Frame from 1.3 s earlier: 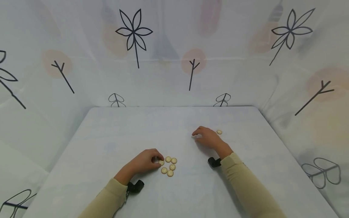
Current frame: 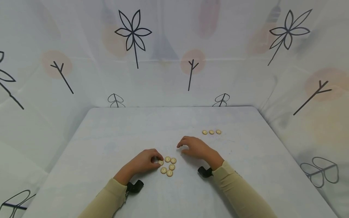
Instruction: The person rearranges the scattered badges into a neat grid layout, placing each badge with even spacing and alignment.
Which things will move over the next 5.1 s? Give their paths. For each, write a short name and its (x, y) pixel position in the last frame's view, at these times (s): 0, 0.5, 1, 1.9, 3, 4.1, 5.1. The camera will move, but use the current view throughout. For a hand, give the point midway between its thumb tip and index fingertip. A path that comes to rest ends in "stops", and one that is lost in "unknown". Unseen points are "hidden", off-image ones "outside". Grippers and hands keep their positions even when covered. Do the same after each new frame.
round cream badge: (173, 160) (173, 160) (173, 160) (174, 161) (176, 160) (183, 157) (189, 151)
right hand: (184, 152) (181, 157) (179, 161) (177, 163) (180, 162) (187, 159) (193, 153)

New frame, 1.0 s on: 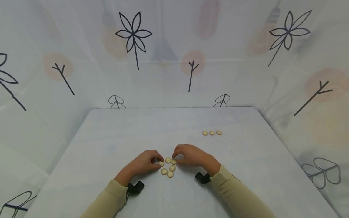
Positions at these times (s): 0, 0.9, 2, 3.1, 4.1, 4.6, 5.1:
round cream badge: (174, 162) (174, 162) (177, 161) (183, 157) (189, 152) (194, 148) (199, 144)
right hand: (179, 162) (177, 164) (181, 163) (187, 160) (194, 154) (199, 149) (203, 145)

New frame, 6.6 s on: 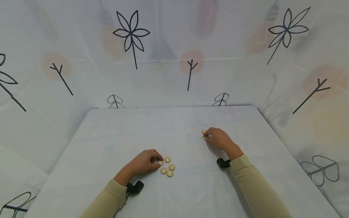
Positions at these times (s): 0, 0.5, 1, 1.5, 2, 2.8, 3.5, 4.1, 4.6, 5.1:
right hand: (210, 139) (210, 138) (210, 138) (210, 139) (208, 140) (200, 145) (193, 151) (188, 155) (184, 160) (179, 164)

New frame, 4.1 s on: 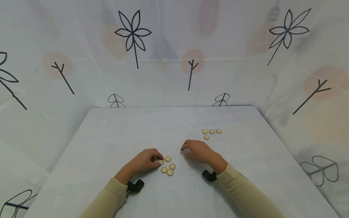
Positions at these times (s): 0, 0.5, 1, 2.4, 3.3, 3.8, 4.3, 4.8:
round cream badge: (172, 167) (172, 167) (172, 167) (172, 166) (179, 160) (184, 154) (190, 148) (197, 142)
right hand: (188, 154) (184, 159) (179, 164) (176, 169) (183, 162) (188, 156) (194, 150) (202, 143)

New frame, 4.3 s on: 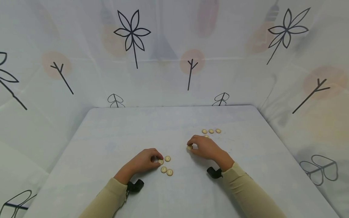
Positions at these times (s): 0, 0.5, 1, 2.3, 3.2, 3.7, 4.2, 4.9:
round cream badge: (190, 148) (197, 142) (201, 139) (211, 137) stops
right hand: (194, 149) (202, 143) (207, 140) (217, 137) (218, 137) (217, 137) (212, 137) (203, 140)

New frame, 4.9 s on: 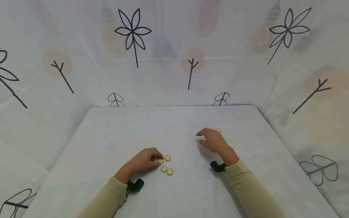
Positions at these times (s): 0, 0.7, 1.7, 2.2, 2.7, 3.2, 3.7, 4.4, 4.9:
round cream badge: (167, 158) (167, 158) (167, 158) (167, 158) (167, 158) (167, 158) (169, 158) (177, 153) (186, 148)
right hand: (203, 139) (193, 144) (182, 151) (177, 155) (173, 159) (171, 160) (173, 159) (182, 154) (191, 150)

